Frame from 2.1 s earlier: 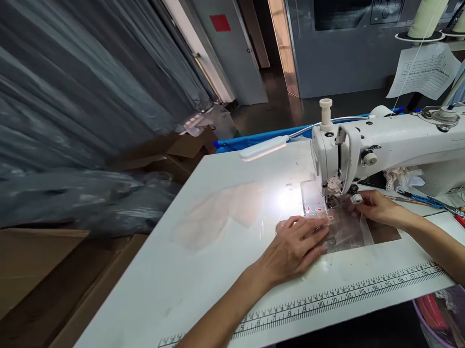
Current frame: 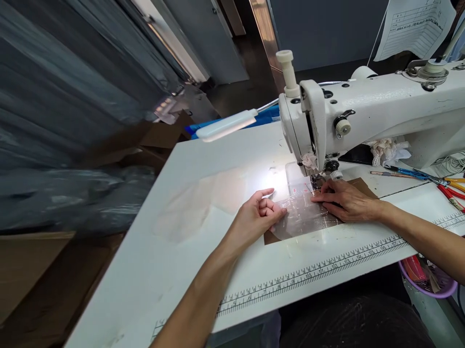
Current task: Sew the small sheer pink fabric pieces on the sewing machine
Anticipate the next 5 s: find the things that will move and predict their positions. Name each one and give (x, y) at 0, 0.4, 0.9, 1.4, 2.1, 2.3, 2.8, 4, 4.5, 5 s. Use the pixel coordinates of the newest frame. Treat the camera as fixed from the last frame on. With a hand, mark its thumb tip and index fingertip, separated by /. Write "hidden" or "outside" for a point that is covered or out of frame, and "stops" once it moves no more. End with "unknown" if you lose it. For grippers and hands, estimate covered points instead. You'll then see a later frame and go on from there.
sheer pink fabric piece: (301, 213) (300, 212) (301, 211) (305, 210) (309, 209) (308, 211) (308, 211) (312, 210) (311, 205) (308, 200)
left hand: (289, 209)/(276, 190) (290, 211)/(280, 193) (289, 210)/(281, 193) (292, 199)/(294, 197) (309, 197)/(312, 183) (309, 199)/(311, 185) (310, 199)/(312, 186) (311, 205)/(313, 198) (311, 198)/(312, 190) (309, 214)/(312, 213)
right hand: (323, 205)/(309, 203) (323, 205)/(311, 201) (332, 211)/(315, 215) (330, 211)/(314, 216) (326, 205)/(311, 202) (326, 205)/(311, 202) (326, 205)/(311, 204) (323, 203)/(312, 199) (327, 196)/(315, 192) (332, 189)/(321, 190)

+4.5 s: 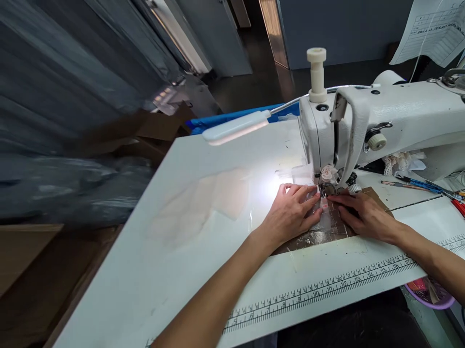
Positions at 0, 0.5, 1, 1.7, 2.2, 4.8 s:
sheer pink fabric piece: (321, 215) (322, 213) (322, 212) (321, 210) (311, 196) (300, 166)
left hand: (322, 207)/(321, 198) (321, 227)/(322, 224) (321, 226)/(323, 229) (321, 233)/(325, 231) (318, 229)/(322, 222) (307, 158)/(307, 163)
right hand: (339, 206)/(325, 201) (344, 199)/(331, 199) (335, 204)/(321, 200) (337, 213)/(323, 212) (333, 206)/(321, 202) (343, 198)/(337, 202)

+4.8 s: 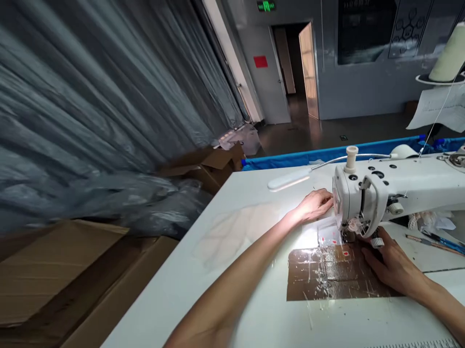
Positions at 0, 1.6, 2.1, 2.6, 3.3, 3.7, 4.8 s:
sheer pink fabric piece: (327, 209) (314, 184) stops
sheer pink fabric piece: hidden (227, 237) (223, 241) (255, 235) (345, 297) (360, 265) (336, 267)
left hand: (332, 200)/(332, 204) (241, 209)/(240, 205) (222, 220)/(223, 216) (247, 238)/(253, 240) (326, 295)/(325, 292) (330, 276)/(345, 273) (329, 267)/(322, 244)

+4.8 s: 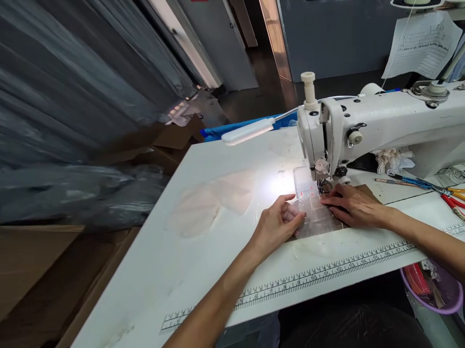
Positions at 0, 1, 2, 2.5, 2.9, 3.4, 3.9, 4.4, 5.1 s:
sheer pink fabric piece: (312, 215) (312, 214) (313, 215) (314, 217) (316, 215) (315, 216) (315, 213) (316, 208) (316, 200)
left hand: (304, 214)/(298, 198) (308, 214)/(300, 200) (317, 198)/(316, 194) (315, 200)/(319, 191) (318, 201)/(317, 192) (318, 201)/(317, 189) (315, 199)/(316, 200) (317, 212)/(318, 204) (316, 215)/(319, 219)
right hand: (330, 209)/(318, 204) (340, 221)/(324, 224) (328, 208)/(318, 210) (328, 209)/(317, 210) (329, 209)/(318, 208) (329, 208)/(319, 207) (330, 208)/(318, 208) (330, 208)/(318, 205) (327, 206)/(317, 199)

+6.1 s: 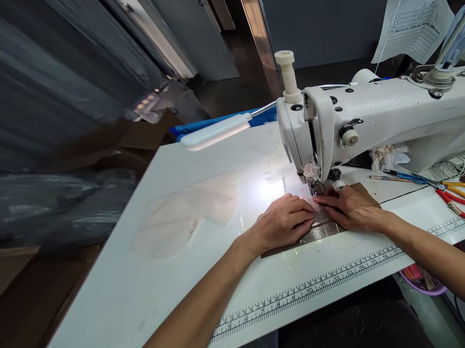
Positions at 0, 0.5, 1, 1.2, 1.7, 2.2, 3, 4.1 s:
sheer pink fabric piece: (307, 198) (304, 195) (300, 188) (298, 187) (294, 181) (293, 179) (288, 171) (273, 161)
left hand: (313, 216)/(314, 221) (312, 222)/(316, 222) (308, 219)/(312, 217) (308, 218)/(313, 210) (308, 216)/(311, 202) (310, 212)/(307, 197) (307, 201)/(299, 187) (269, 162)/(274, 163)

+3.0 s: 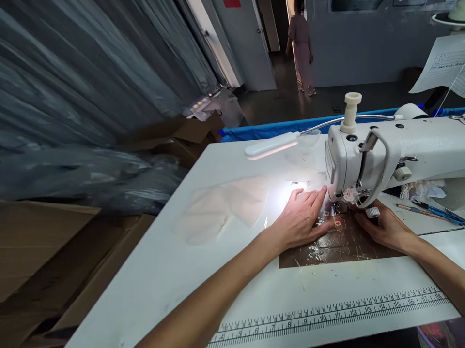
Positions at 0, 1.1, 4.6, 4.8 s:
sheer pink fabric piece: (317, 186) (302, 172) hidden (306, 223)
left hand: (332, 218)/(324, 202) (299, 173)/(302, 175) unknown

